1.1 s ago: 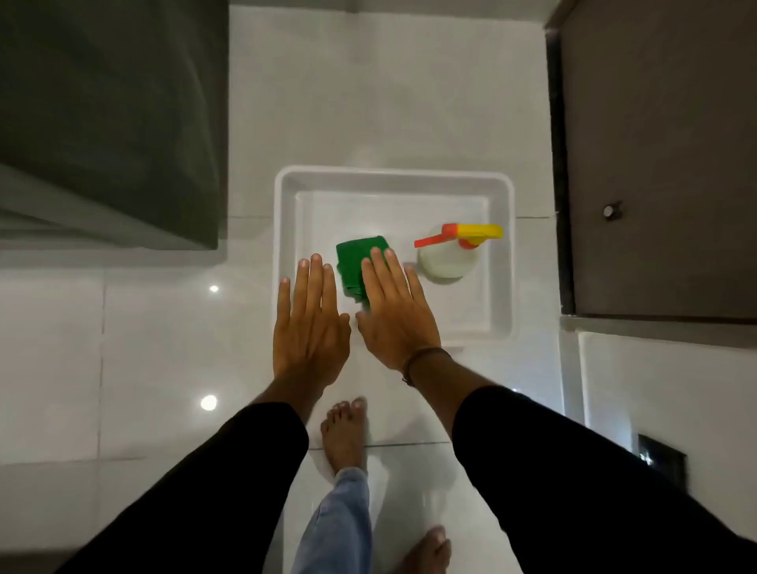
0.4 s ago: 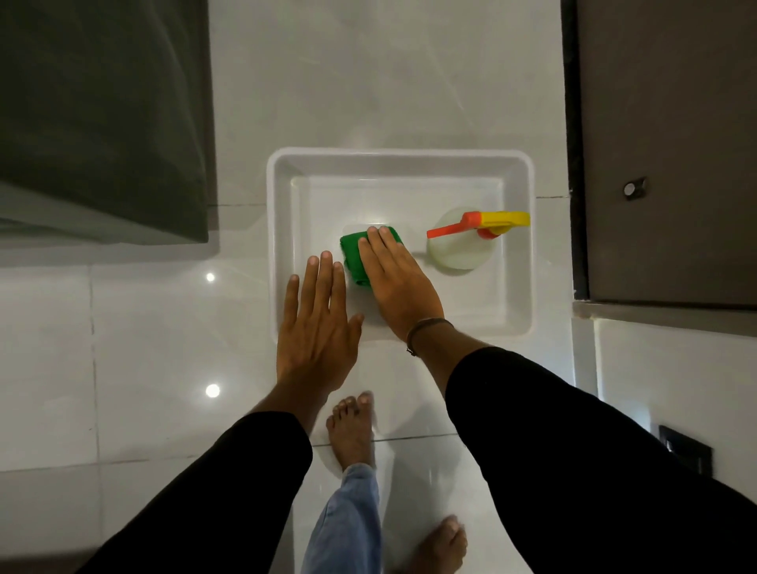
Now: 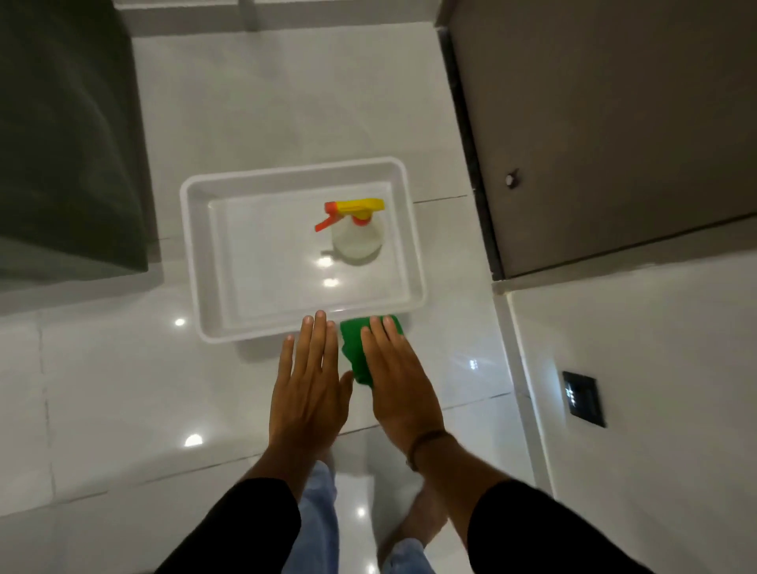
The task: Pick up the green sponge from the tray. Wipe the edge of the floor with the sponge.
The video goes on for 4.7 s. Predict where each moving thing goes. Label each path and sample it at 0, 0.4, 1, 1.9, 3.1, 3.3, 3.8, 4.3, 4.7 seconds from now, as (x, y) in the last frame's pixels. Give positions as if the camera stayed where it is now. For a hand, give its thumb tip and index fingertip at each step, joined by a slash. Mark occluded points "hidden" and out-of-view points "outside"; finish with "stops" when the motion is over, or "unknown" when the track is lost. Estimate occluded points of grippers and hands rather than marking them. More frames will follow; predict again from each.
green sponge: (367, 344) (464, 414) (481, 341) (489, 339) (494, 357) (502, 394) (491, 346) (492, 348) (501, 379)
left hand: (351, 373)/(328, 331) (427, 408)/(414, 369) (442, 362)/(435, 333) stops
right hand: (379, 384)/(379, 335) (459, 441)/(467, 398) (488, 359)/(485, 333) (487, 349)/(489, 325) (494, 372)/(495, 343) (500, 412)/(504, 381) (495, 367)/(495, 337) (493, 363)/(493, 334) (500, 390)/(499, 361)

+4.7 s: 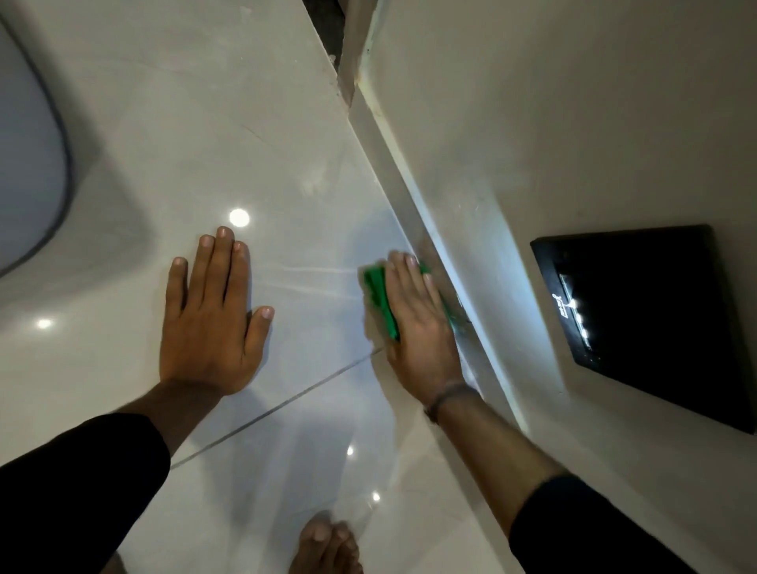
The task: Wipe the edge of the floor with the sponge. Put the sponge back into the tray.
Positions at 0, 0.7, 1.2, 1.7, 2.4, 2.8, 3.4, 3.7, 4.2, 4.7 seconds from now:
green sponge: (400, 298) (416, 337) (424, 357) (348, 201) (341, 192) (394, 292) (469, 440) (388, 520) hidden hidden
left hand: (258, 304)/(226, 244) (257, 305)/(227, 244) (257, 304)/(227, 243) (260, 302)/(230, 243) (261, 304)/(230, 245) (256, 304)/(227, 246) (264, 316)/(233, 255) (133, 523)/(87, 412) unknown
right hand: (407, 320)/(395, 261) (406, 346)/(407, 294) (421, 374)/(425, 325) (354, 222)/(346, 156) (356, 225)/(343, 156) (403, 318)/(397, 260) (481, 474)/(476, 411) (384, 564)/(383, 474) unknown

